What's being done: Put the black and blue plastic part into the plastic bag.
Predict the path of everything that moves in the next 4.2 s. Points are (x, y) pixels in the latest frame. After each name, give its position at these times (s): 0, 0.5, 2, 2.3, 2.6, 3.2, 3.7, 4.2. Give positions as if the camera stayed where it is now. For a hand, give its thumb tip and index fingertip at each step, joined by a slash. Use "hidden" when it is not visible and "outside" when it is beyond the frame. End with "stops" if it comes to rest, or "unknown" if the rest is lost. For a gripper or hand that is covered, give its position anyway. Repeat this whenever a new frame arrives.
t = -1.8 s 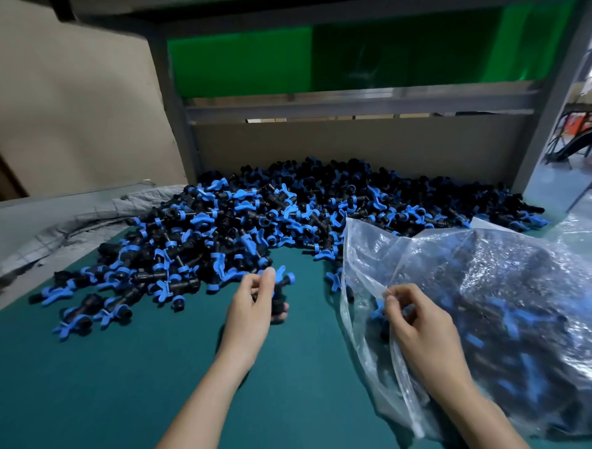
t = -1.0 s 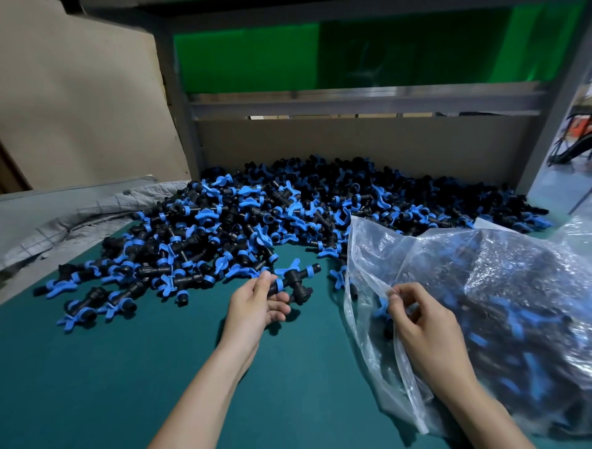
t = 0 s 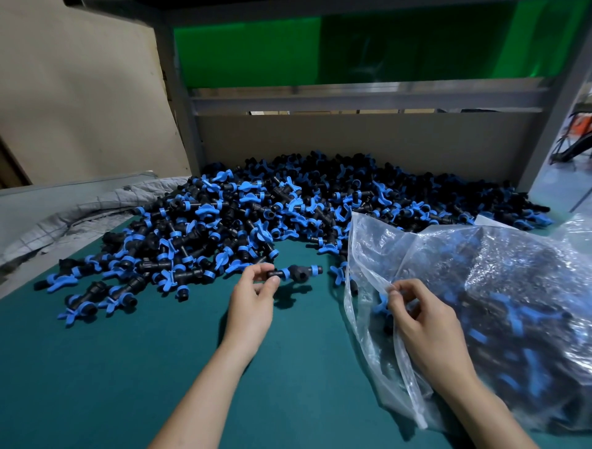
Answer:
clear plastic bag: (483, 323) (482, 323) (504, 322) (501, 322) (491, 323) (485, 322) stops
black and blue plastic part: (294, 273) (254, 255) hidden hidden hidden hidden hidden hidden
black and blue plastic part: hidden hidden (263, 263) (263, 263) (275, 261) (299, 257) (281, 259) (357, 285)
left hand: (273, 277)/(274, 270) (252, 269)/(259, 271) (394, 263)/(411, 281) (379, 278)/(386, 281) (285, 270)/(276, 257) (276, 260)/(285, 266) (286, 275)/(294, 268) (325, 280)/(336, 281)
right hand: (392, 295)/(391, 298) (392, 296)/(390, 299) (417, 285)/(411, 280) (391, 291)/(388, 288) (388, 295)/(388, 297) stops

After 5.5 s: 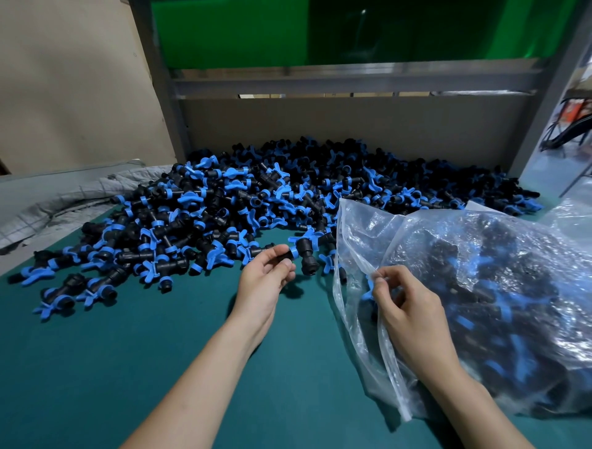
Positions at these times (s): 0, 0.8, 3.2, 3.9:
clear plastic bag: (473, 307) (472, 308) (455, 310) (466, 312)
black and blue plastic part: (305, 251) (277, 230) hidden hidden
black and blue plastic part: (252, 252) (252, 252) (252, 252) (265, 253)
left hand: (288, 263)/(288, 250) (283, 256)/(289, 250) (313, 263)/(307, 266) (250, 255)/(249, 250)

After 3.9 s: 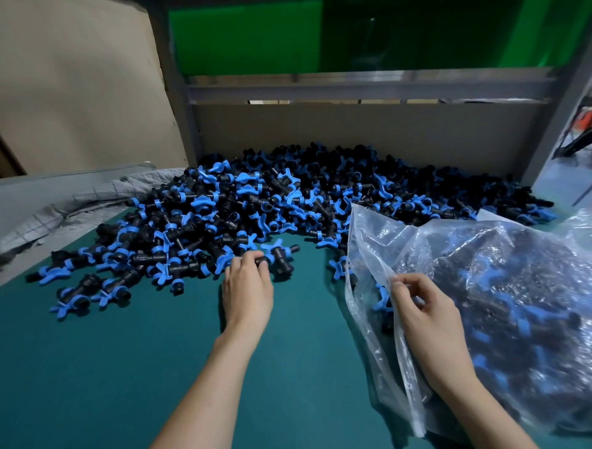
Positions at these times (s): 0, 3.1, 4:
clear plastic bag: (481, 322) (508, 322) (487, 324)
left hand: (261, 260)/(260, 254) (323, 265)/(342, 262) (300, 272)/(277, 253)
right hand: (395, 282)/(387, 288) (395, 277)/(387, 275) (388, 289)/(382, 292)

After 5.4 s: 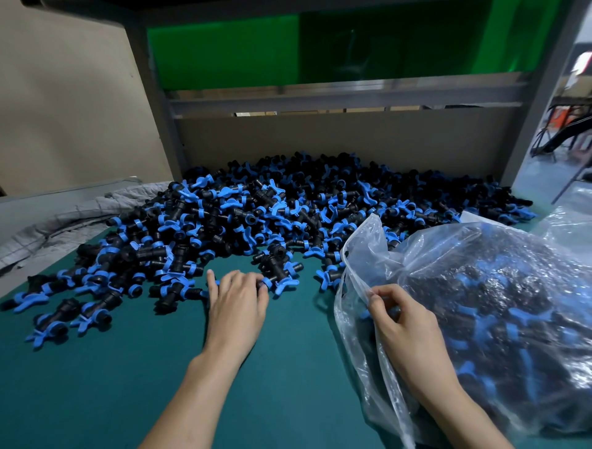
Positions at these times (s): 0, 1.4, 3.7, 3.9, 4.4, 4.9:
clear plastic bag: (470, 327) (469, 327) (499, 326) (491, 327) (475, 331) (472, 330)
black and blue plastic part: (258, 282) (253, 261) hidden hidden hidden hidden
black and blue plastic part: (279, 274) (279, 274) (279, 274) (279, 274) (271, 252) (254, 261)
left hand: (263, 281)/(260, 274) (256, 278)/(260, 269) (328, 276)/(328, 278) (277, 274)/(261, 268) (247, 258)/(262, 271) (230, 270)/(245, 281)
right hand: (373, 298)/(367, 302) (374, 298)/(367, 302) (386, 287)/(378, 285) (378, 296)/(372, 300) (379, 301)/(372, 309) (377, 301)/(371, 309)

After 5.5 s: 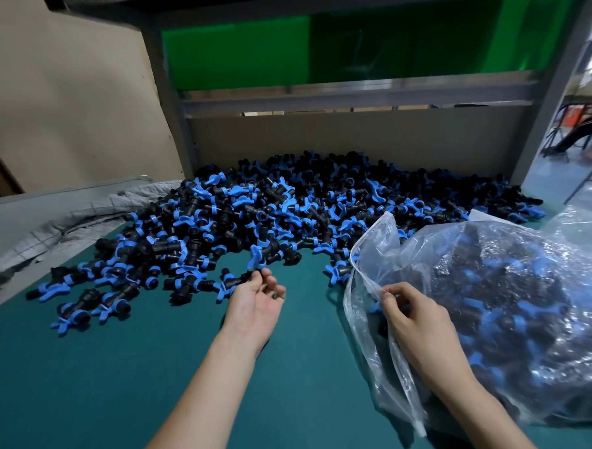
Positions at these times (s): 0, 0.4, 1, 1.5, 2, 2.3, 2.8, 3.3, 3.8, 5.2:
clear plastic bag: (478, 322) (480, 322) (484, 321) (501, 320) (489, 316) (478, 318) (474, 319) (471, 317) (470, 318) (504, 316)
black and blue plastic part: (264, 254) (287, 251) (351, 283) hidden hidden hidden hidden hidden hidden hidden
black and blue plastic part: (228, 284) (228, 284) (228, 284) (228, 284) (228, 284) (228, 284) (257, 264) (232, 256) (202, 262) hidden
left hand: (262, 275)/(266, 271) (264, 261)/(271, 251) (323, 274)/(333, 273) (388, 283)/(424, 320) (369, 269)/(372, 275) (263, 290)/(234, 289) (241, 271)/(239, 268) (225, 272)/(233, 273) (222, 283)/(225, 277) (360, 259)/(361, 267)
right hand: (387, 294)/(380, 301) (387, 294)/(378, 301) (384, 284)/(376, 281) (400, 283)/(386, 267) (391, 281)/(383, 276) (386, 284)/(377, 281) (388, 284)/(379, 283) (386, 284)/(378, 285) (385, 285)/(376, 285) (385, 283)/(378, 278)

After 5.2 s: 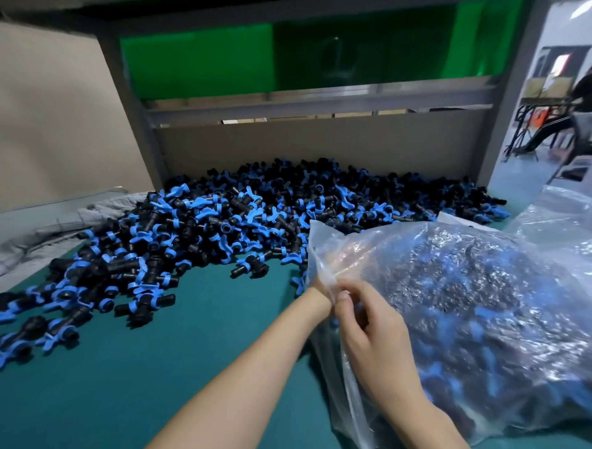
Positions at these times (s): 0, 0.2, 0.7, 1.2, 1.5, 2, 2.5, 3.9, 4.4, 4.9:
clear plastic bag: (455, 327) (448, 328) (434, 327) (433, 326) (434, 326) (434, 325) (434, 327) (442, 331) (451, 331) (460, 331)
black and blue plastic part: (144, 306) (144, 306) (194, 300) (210, 283) (225, 266) (242, 271) (238, 267) (328, 297) hidden hidden
left hand: (325, 269)/(329, 277) (275, 269)/(287, 267) (219, 295)/(200, 282) (187, 263)/(199, 271) (215, 288)/(224, 282) (223, 289)/(225, 277) (222, 286)/(227, 277) (308, 303)/(312, 294) unknown
right hand: (340, 296)/(333, 292) (341, 303)/(334, 304) (338, 307)/(329, 309) (340, 309)/(330, 311) (340, 308)/(329, 310) (339, 309)/(330, 311) (340, 309)/(330, 311) (338, 288)/(329, 280) unknown

